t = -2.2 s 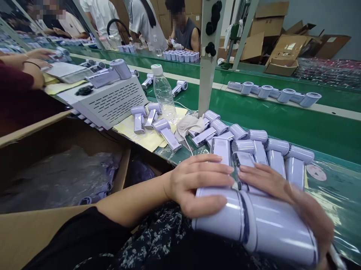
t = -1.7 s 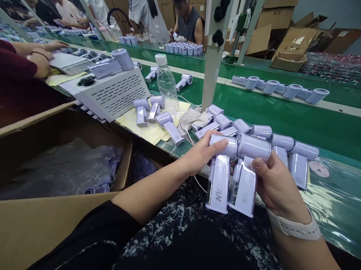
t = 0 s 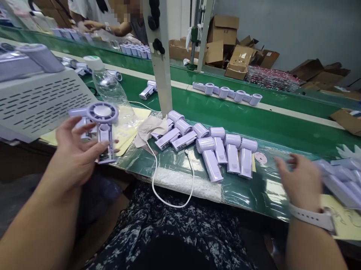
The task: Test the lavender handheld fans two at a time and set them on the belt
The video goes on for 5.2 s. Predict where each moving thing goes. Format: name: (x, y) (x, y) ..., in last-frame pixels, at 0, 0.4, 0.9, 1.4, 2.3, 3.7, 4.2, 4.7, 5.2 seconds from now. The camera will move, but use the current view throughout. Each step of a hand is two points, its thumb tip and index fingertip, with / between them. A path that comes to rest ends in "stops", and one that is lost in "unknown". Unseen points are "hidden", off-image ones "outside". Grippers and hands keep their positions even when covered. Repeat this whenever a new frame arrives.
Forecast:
lavender handheld fan: (104, 129) (161, 161) (118, 152) (107, 149) (96, 165) (155, 156) (151, 155) (152, 156) (147, 153)
lavender handheld fan: (209, 157) (219, 147) (152, 146) (150, 138) (147, 142) (198, 156) (200, 158) stops
white charging cable: (169, 204) (169, 204) (185, 209) (148, 209) (149, 215) (177, 212) stops
left hand: (110, 142)/(90, 117) (146, 146)/(176, 151) (90, 145)/(137, 151) (76, 145)/(136, 152) (46, 174)/(131, 167) (161, 178)/(167, 158) (160, 173)/(165, 153) (159, 166)/(162, 156) (156, 166)/(161, 150)
right hand: (268, 157)/(277, 154) (213, 153)/(222, 137) (183, 158)/(183, 164) (149, 182)/(157, 200) (157, 179)/(159, 198) (185, 170)/(183, 163) (187, 171)/(185, 164) (189, 167)/(184, 169) (192, 164)/(185, 170)

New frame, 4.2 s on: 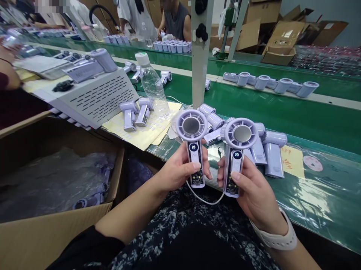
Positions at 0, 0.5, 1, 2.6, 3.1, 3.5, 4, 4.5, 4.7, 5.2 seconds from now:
lavender handheld fan: (193, 146) (192, 147) (189, 144) (196, 166) (195, 166) (188, 170) (94, 181) (102, 163) (143, 164) (218, 156)
lavender handheld fan: (237, 154) (234, 157) (234, 156) (222, 164) (220, 163) (213, 166) (122, 171) (121, 154) (168, 150) (253, 174)
left hand: (204, 164)/(205, 145) (201, 157)/(200, 148) (198, 157)/(200, 142) (175, 156)/(211, 165) (174, 157)/(211, 165) (166, 159)/(203, 168) (66, 174)/(114, 175) (74, 160)/(126, 157) (118, 155)/(159, 161) (221, 161)/(229, 146)
right hand: (230, 166)/(224, 159) (230, 162)/(223, 164) (232, 160)/(222, 164) (220, 175)/(207, 157) (219, 173)/(206, 156) (215, 175)/(204, 157) (149, 154)/(150, 157) (161, 152)/(168, 152) (171, 160)/(175, 146) (264, 168)/(251, 158)

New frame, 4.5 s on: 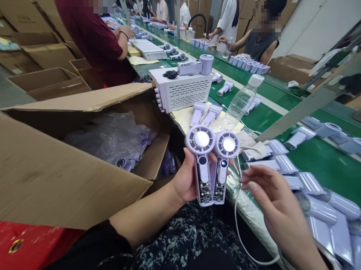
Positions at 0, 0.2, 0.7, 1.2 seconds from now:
lavender handheld fan: (202, 161) (239, 183) (327, 226) (322, 234)
lavender handheld fan: (224, 164) (262, 182) outside outside
left hand: (189, 149)/(217, 164) (228, 166)/(244, 186) (344, 242)/(340, 221) (360, 267)/(327, 232)
right hand: (251, 179)/(248, 178) (257, 191)/(254, 174) outside outside

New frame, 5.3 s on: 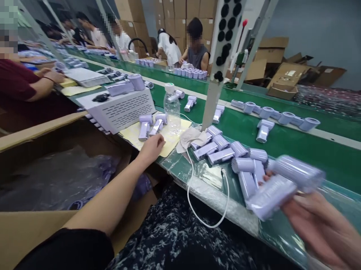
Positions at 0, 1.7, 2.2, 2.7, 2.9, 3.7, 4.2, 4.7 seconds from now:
lavender handheld fan: hidden hidden hidden (265, 199) (272, 211) (209, 182) (180, 186) (136, 201)
clear plastic bag: hidden hidden (109, 161) (197, 167) (207, 173) (177, 159) (191, 155) (134, 205)

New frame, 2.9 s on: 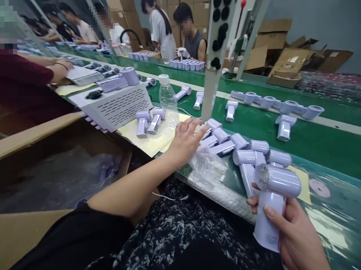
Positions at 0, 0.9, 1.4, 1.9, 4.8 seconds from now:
lavender handheld fan: (274, 201) (210, 175) (179, 181) (134, 197) hidden
clear plastic bag: (208, 167) (177, 153) (189, 149) (133, 201) hidden
large open cardboard box: (59, 184) (59, 184) (59, 184) (59, 184) outside
left hand: (199, 143)/(206, 131) (209, 162)/(216, 155) (179, 139)/(188, 130) (136, 231)/(156, 179) outside/(20, 211)
right hand: (260, 202)/(263, 187) (214, 187)/(211, 178) (189, 202)/(191, 197) (142, 220)/(145, 239) unknown

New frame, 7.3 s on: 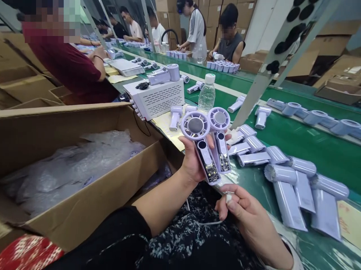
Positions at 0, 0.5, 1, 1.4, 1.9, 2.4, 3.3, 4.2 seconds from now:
lavender handheld fan: (200, 144) (208, 149) (208, 152) (207, 153) (207, 145) (233, 150) (253, 173) (248, 172)
lavender handheld fan: (221, 137) (225, 141) (224, 144) (230, 145) (224, 135) (299, 177) (292, 190) (288, 195)
white charging cable: (210, 224) (207, 219) (201, 213) (217, 221) (263, 227) stops
left hand: (183, 130)/(211, 149) (190, 138)/(217, 153) (184, 138)/(214, 154) (186, 144)/(219, 160) (194, 139)/(218, 149) (238, 157)/(236, 152) (264, 198)/(256, 181) (258, 186)/(247, 176)
right hand: (225, 195)/(217, 187) (225, 187)/(220, 204) (223, 192)/(219, 206) (233, 185)/(231, 210) (262, 182)/(256, 197) (288, 189)/(276, 181) (284, 204)/(272, 197) (288, 199)/(270, 201)

